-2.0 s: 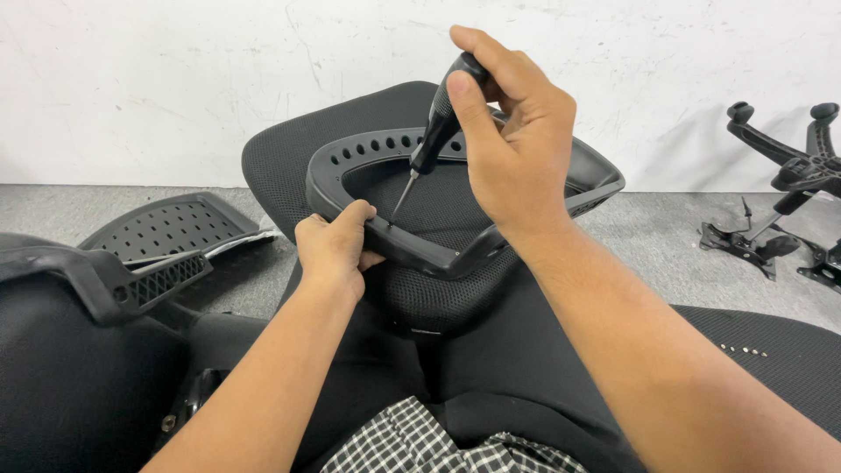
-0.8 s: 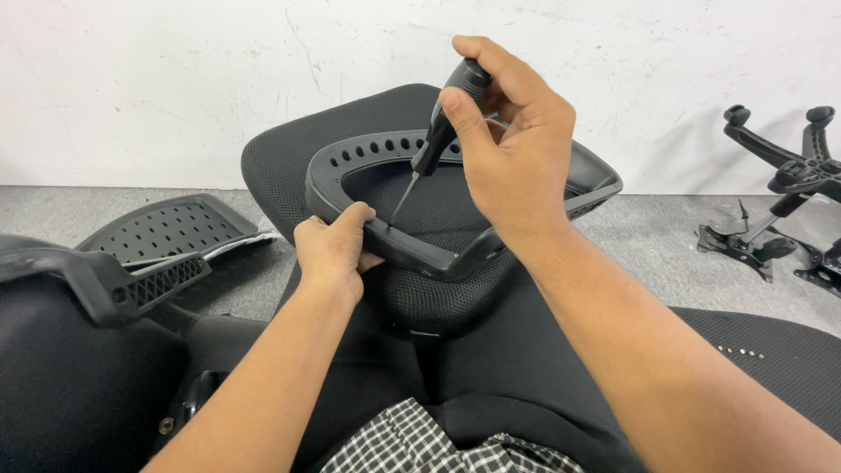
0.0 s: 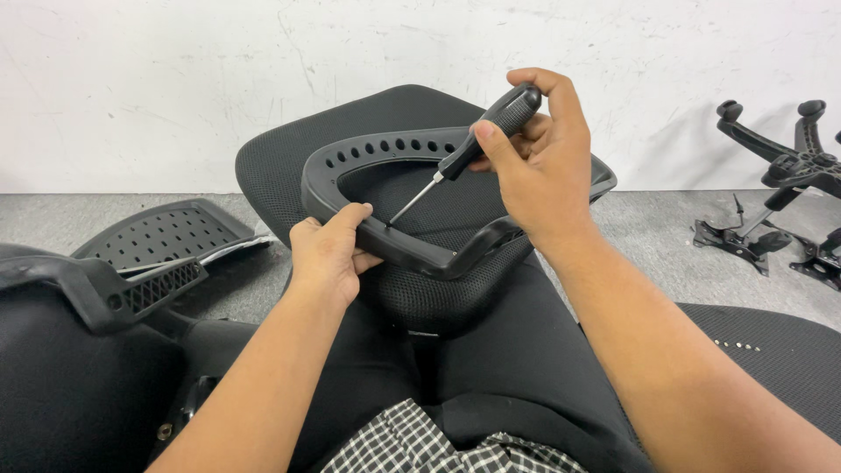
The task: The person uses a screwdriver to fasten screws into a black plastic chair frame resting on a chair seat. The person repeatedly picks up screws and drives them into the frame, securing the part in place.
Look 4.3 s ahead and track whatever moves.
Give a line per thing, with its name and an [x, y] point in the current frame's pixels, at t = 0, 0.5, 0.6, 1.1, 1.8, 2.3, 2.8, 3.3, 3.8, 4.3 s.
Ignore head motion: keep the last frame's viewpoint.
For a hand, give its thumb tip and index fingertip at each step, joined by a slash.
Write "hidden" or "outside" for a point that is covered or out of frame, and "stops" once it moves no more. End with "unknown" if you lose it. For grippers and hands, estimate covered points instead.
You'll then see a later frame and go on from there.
black-handled screwdriver: [465, 154] [516, 129] [523, 138] [569, 163] [610, 195] [632, 229] [648, 279] [635, 304] [634, 315] [634, 315]
black plastic chair frame: [407, 141] [407, 143] [402, 142] [415, 130] [412, 121] stops
left hand: [364, 205]/[359, 212] [362, 207]/[354, 211] [358, 205]/[346, 209] [353, 183]/[343, 200] [402, 206]/[317, 164] [562, 236]/[563, 208] [636, 292]/[632, 317] [649, 326]/[632, 335] [648, 334]/[628, 343] [649, 335]/[627, 344]
right hand: [481, 124]/[509, 78] [552, 94]/[592, 55] [569, 108]/[603, 81] [627, 154]/[638, 159] [667, 192]/[671, 199] [696, 219]/[700, 220] [678, 276]/[661, 285] [718, 350]/[731, 349] [742, 347]/[758, 345] [751, 346]/[747, 339]

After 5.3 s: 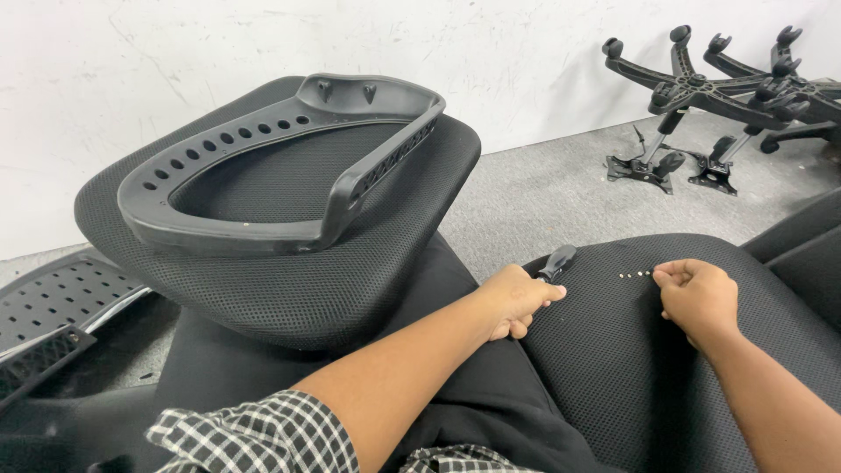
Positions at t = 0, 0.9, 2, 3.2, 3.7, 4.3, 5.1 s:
black-handled screwdriver: [544, 276] [543, 276] [495, 207] [372, 226] [393, 185] [392, 202] [385, 206]
small metal screw: [654, 272] hidden [507, 226] hidden hidden hidden [262, 265]
left hand: [562, 289]/[545, 303] [563, 290]/[543, 301] [504, 222]/[504, 241] [329, 262]/[330, 274] [233, 247]/[236, 247] [254, 265]/[255, 266] [259, 271]/[260, 272]
right hand: [657, 277]/[657, 274] [664, 272]/[661, 272] [514, 231]/[507, 226] [444, 171]/[429, 166] [466, 141]/[459, 128] [459, 157]/[454, 141] [449, 159]/[443, 150]

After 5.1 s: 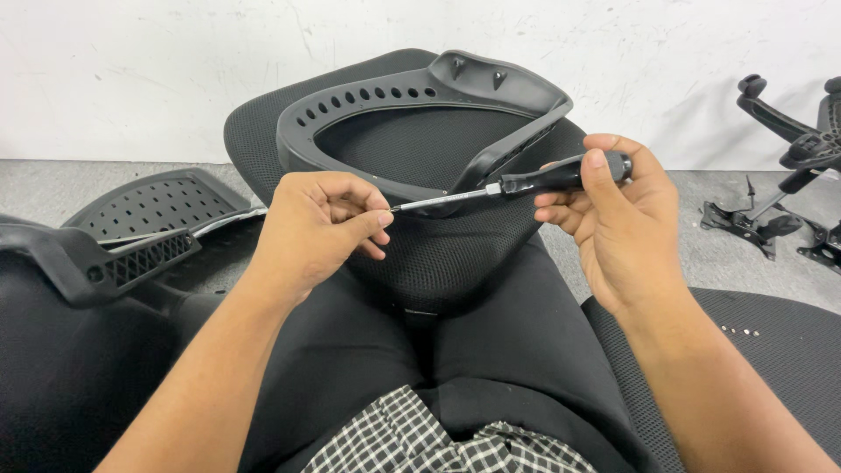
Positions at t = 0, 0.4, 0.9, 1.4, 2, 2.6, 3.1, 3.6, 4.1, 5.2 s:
black-handled screwdriver: [513, 184] [507, 187] [504, 185] [509, 181] [527, 161] [502, 147] [487, 132] [482, 136] [471, 141] [456, 122]
black plastic chair frame: [388, 92] [388, 92] [388, 92] [388, 92] [387, 92] [400, 109] [396, 116] stops
small metal screw: [392, 210] [388, 206] [386, 205] [383, 190] [411, 145] [387, 165] [374, 174] [373, 190] [373, 199] [373, 198]
left hand: [388, 215]/[388, 216] [382, 211]/[382, 211] [380, 209]/[380, 209] [381, 200]/[376, 192] [292, 115]/[295, 138] [358, 180]/[362, 185] [372, 204]/[377, 203] stops
right hand: [597, 152]/[587, 143] [589, 160]/[575, 148] [573, 163]/[563, 155] [586, 155]/[571, 159] [608, 150]/[599, 149] [580, 119]/[580, 107] [560, 92]/[563, 74] [552, 89]/[558, 67] [533, 90]/[540, 65] [506, 61]/[516, 18]

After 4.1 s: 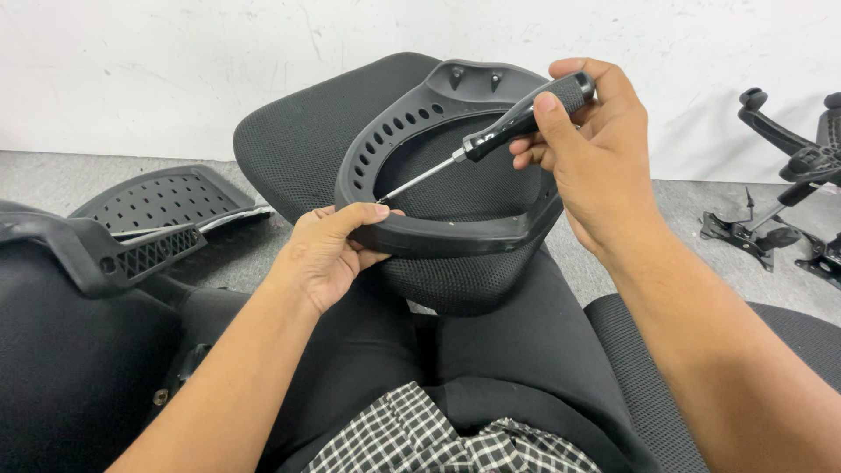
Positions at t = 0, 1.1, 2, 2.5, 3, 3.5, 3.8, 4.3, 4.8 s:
black-handled screwdriver: [480, 145] [466, 126] [459, 119] [456, 116] [451, 110] [446, 107] stops
right hand: [544, 95]/[550, 71] [518, 67]/[528, 24] [531, 59]/[534, 11] [509, 41]/outside [511, 23]/outside [506, 27]/outside [487, 19]/outside [473, 29]/outside [484, 22]/outside

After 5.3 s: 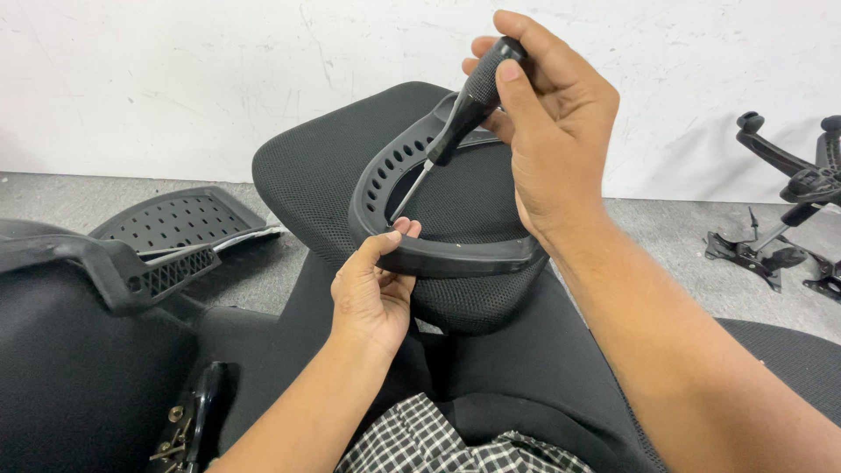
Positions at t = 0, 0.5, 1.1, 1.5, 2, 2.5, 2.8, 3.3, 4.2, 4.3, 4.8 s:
black-handled screwdriver: [448, 139] [446, 140] [446, 142] [445, 140] [441, 134] [441, 139] [440, 140] [438, 141] [436, 146] [438, 147] [497, 129]
left hand: [399, 236]/[396, 229] [395, 235]/[395, 228] [396, 236]/[392, 228] [397, 232]/[394, 225] [411, 228]/[396, 235] [380, 225]/[390, 229] [384, 230]/[392, 229] stops
right hand: [493, 73]/[499, 29] [499, 75]/[494, 36] [479, 73]/[490, 33] [489, 69]/[494, 21] [486, 72]/[489, 21] [490, 68]/[486, 22] [464, 66]/[473, 33] [465, 71]/[472, 24] [458, 94]/[481, 33] [453, 86]/[476, 27] [548, 69]/[573, 24]

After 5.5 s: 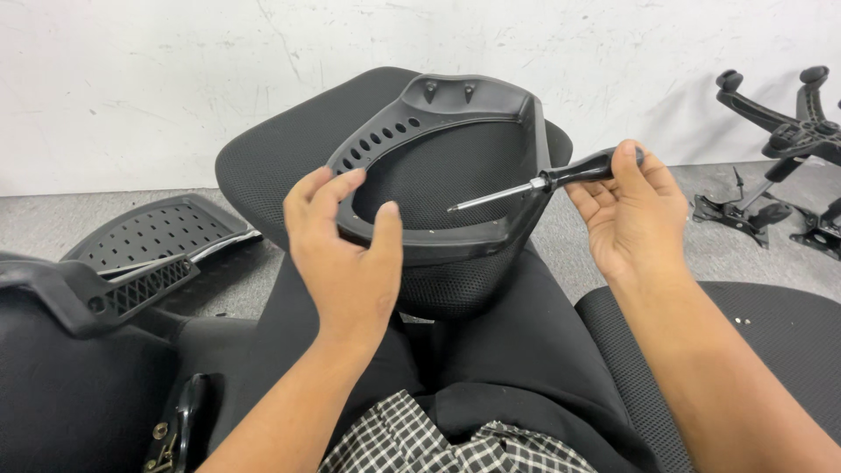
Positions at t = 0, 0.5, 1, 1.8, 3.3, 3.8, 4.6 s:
black-handled screwdriver: [552, 179] [580, 223] [625, 281] [620, 297] [625, 297] [621, 298] [614, 290]
left hand: [388, 209]/[358, 178] [577, 249]/[561, 271] [647, 302]/[609, 314] [649, 329]/[616, 327] [652, 333]/[616, 336] [651, 331]/[618, 335] [647, 324]/[611, 332]
right hand: [630, 142]/[618, 145] [641, 167]/[627, 178] [688, 253]/[672, 259] [691, 311]/[700, 308] [704, 324]/[708, 316] [700, 315]/[706, 319] [709, 329]/[706, 320]

